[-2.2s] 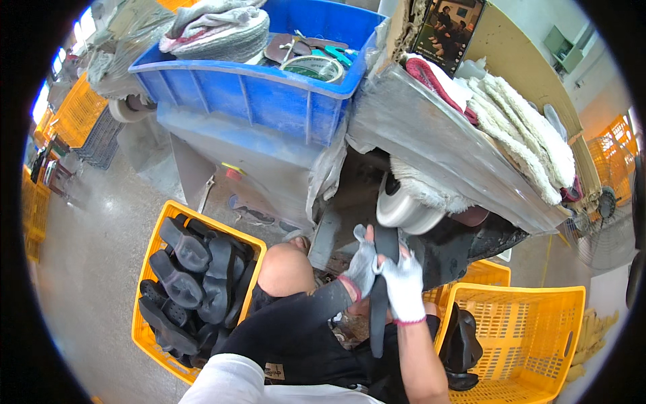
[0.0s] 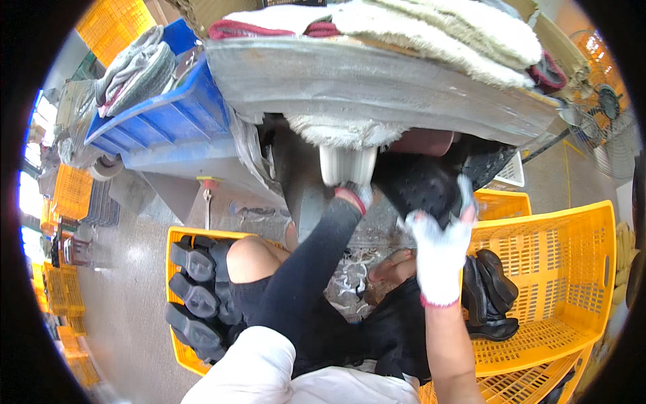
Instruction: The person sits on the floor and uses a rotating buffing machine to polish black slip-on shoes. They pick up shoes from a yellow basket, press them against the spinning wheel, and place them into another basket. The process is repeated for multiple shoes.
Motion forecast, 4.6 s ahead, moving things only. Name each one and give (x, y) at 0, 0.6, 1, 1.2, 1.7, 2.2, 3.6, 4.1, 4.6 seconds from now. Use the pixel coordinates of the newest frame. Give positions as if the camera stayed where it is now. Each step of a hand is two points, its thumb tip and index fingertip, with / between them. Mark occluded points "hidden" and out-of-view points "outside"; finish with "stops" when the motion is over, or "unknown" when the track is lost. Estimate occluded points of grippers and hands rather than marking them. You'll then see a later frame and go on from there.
black slip-on shoe: (414, 187) (390, 218) (394, 191) (367, 207) (383, 236) (376, 221) (361, 243) (362, 210) (366, 262)
left hand: (379, 184)/(377, 169) (397, 189)/(379, 168) (373, 203)/(364, 191) (314, 228)/(329, 224) (341, 189)/(375, 208) (350, 193)/(385, 197) (357, 197)/(369, 187) (351, 168)/(367, 169) (366, 180)/(375, 174)
right hand: (416, 227)/(460, 190) (398, 190)/(412, 176) (429, 192)/(428, 176) (416, 180)/(414, 172) (390, 287)/(398, 251) (375, 255)/(384, 243) (343, 201)/(354, 189) (345, 242)/(354, 212) (343, 195)/(360, 183)

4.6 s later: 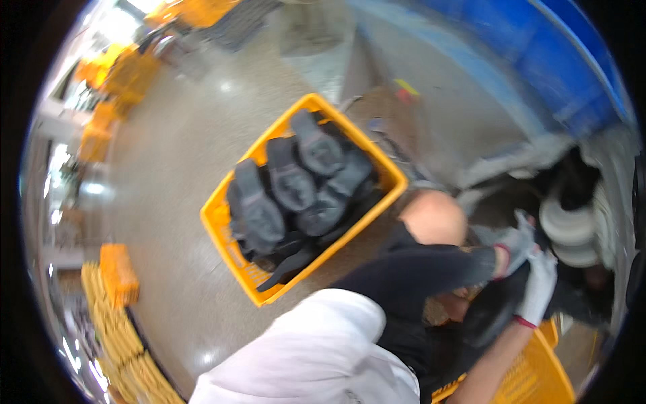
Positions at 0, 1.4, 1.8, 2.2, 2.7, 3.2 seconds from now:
black slip-on shoe: (500, 303) (280, 173) stops
black slip-on shoe: hidden (515, 355) (549, 272) (514, 274) (553, 284) (516, 255)
left hand: (532, 234)/(535, 233) (516, 316)/(523, 297) (527, 241)/(536, 223) (523, 273)/(511, 249) (552, 258)/(535, 260) (463, 254)/(468, 256)
right hand: (533, 241)/(536, 237) (509, 392)/(533, 387) (553, 298)/(574, 301) (572, 259)/(566, 255) (548, 312)/(566, 306) (559, 270)/(563, 261)

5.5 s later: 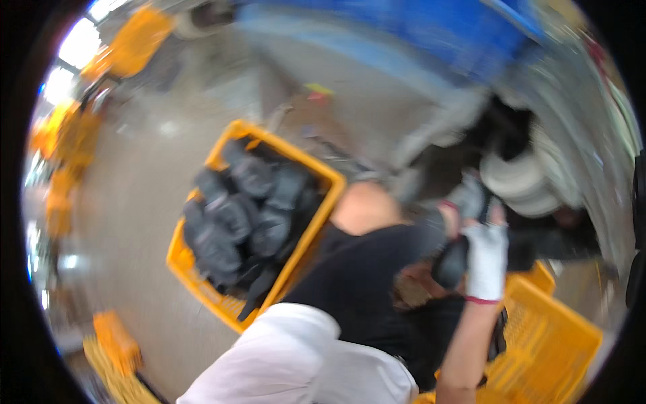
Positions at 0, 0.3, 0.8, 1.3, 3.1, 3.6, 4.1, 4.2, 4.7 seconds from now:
black slip-on shoe: (459, 250) (477, 221) (459, 265) (209, 244) hidden hidden (207, 287) stops
black slip-on shoe: hidden hidden hidden hidden (521, 225) (490, 237) (513, 221) (494, 218) (491, 263)
left hand: (485, 194)/(476, 177) (478, 178)/(486, 178) (470, 185)/(489, 196) (223, 251)/(224, 239) (489, 202)/(492, 185) (499, 205)/(484, 206) (485, 191)/(490, 194) (451, 190)/(462, 192) (463, 207)/(463, 227)
right hand: (477, 223)/(490, 204) (463, 247)/(481, 226) (476, 224)/(480, 207) (494, 296)/(495, 264) (536, 256)/(554, 249) (517, 223)/(523, 214) (539, 244)/(543, 232) (538, 235)/(538, 226) (514, 297)/(530, 282)

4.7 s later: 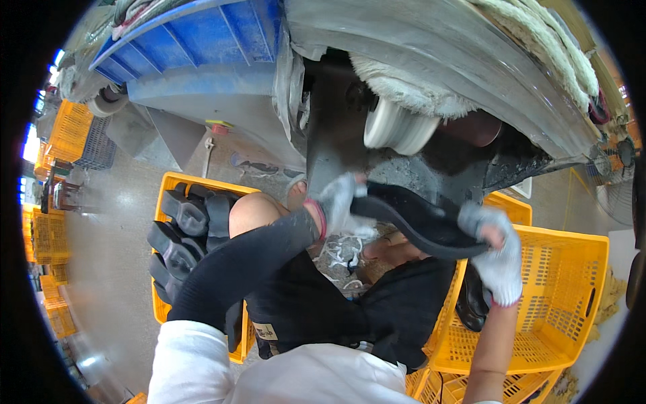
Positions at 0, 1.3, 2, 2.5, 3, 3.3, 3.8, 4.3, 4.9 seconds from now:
black slip-on shoe: (419, 220) (395, 226) (396, 169) (389, 221) (177, 223) (179, 227) (180, 231) stops
black slip-on shoe: hidden hidden hidden hidden hidden (488, 279) (509, 281) (416, 240) (435, 163)
left hand: (369, 175)/(380, 194) (402, 163)/(391, 148) (364, 135)/(391, 144) (378, 184)/(381, 155) (176, 221)/(161, 212) (144, 215)/(141, 211) (453, 330)/(464, 266) (377, 230)/(387, 223) (399, 166)/(391, 151)
right hand: (460, 246)/(470, 224) (394, 159)/(401, 152) (378, 190)/(386, 174) (385, 213)/(393, 190) (480, 264)/(482, 253) (484, 301)/(493, 292) (528, 277)/(531, 266) (506, 295)/(523, 273) (447, 181)/(475, 162)

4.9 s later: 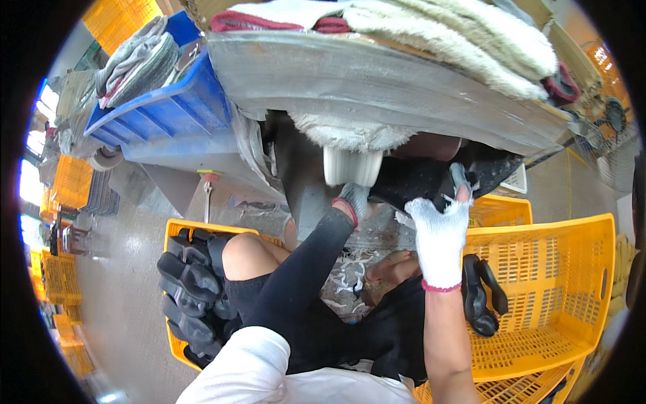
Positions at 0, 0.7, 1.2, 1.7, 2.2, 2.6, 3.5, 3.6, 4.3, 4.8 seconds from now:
black slip-on shoe: (412, 183) (426, 192) (372, 207) (386, 242) (382, 205) (391, 254) (384, 181) (385, 181) (368, 203) (363, 240)
left hand: (381, 190)/(373, 177) (412, 174)/(397, 189) (321, 223)/(336, 218) (357, 196)/(385, 211) (348, 187)/(375, 186) (350, 227)/(380, 217) (380, 179)/(369, 177) (380, 178)/(367, 175) (350, 178)/(366, 178) (338, 201)/(367, 203)
right hand: (416, 202)/(445, 176) (417, 227)/(444, 202) (426, 185)/(425, 189) (403, 296)/(406, 271) (374, 234)/(387, 227) (384, 336)/(395, 312) (368, 198)/(379, 181) (373, 189)/(386, 175) (351, 230)/(361, 208) (354, 242)/(363, 220)

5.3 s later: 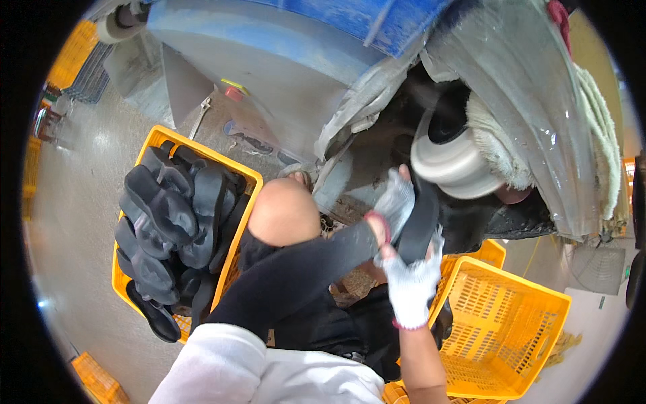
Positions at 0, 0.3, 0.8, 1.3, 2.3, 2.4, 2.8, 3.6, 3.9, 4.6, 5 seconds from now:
black slip-on shoe: (419, 222) (425, 254) hidden hidden hidden hidden hidden hidden hidden hidden (159, 310)
black slip-on shoe: (447, 317) (447, 317) (447, 317) (439, 301) (442, 198) (428, 199) (459, 217) (419, 205) (431, 253) (415, 256) (424, 203)
left hand: (400, 205)/(403, 177) (399, 268)/(399, 240) (140, 277)/(137, 272) (171, 219)/(170, 188) (394, 168)/(397, 169) (390, 183)/(386, 184) (445, 188)/(432, 198) (357, 206)/(368, 214) (400, 174)/(410, 193) (385, 211)/(414, 229) (418, 183)/(404, 166)
right hand: (382, 258)/(412, 230) (357, 334)/(404, 305) (468, 319)/(479, 312) (429, 305)/(443, 293) (463, 216)/(481, 200) (461, 206)/(469, 196) (452, 233)/(468, 217) (451, 216)/(482, 196) (441, 302)/(453, 276) (380, 335)/(406, 313) (406, 233)/(414, 221)

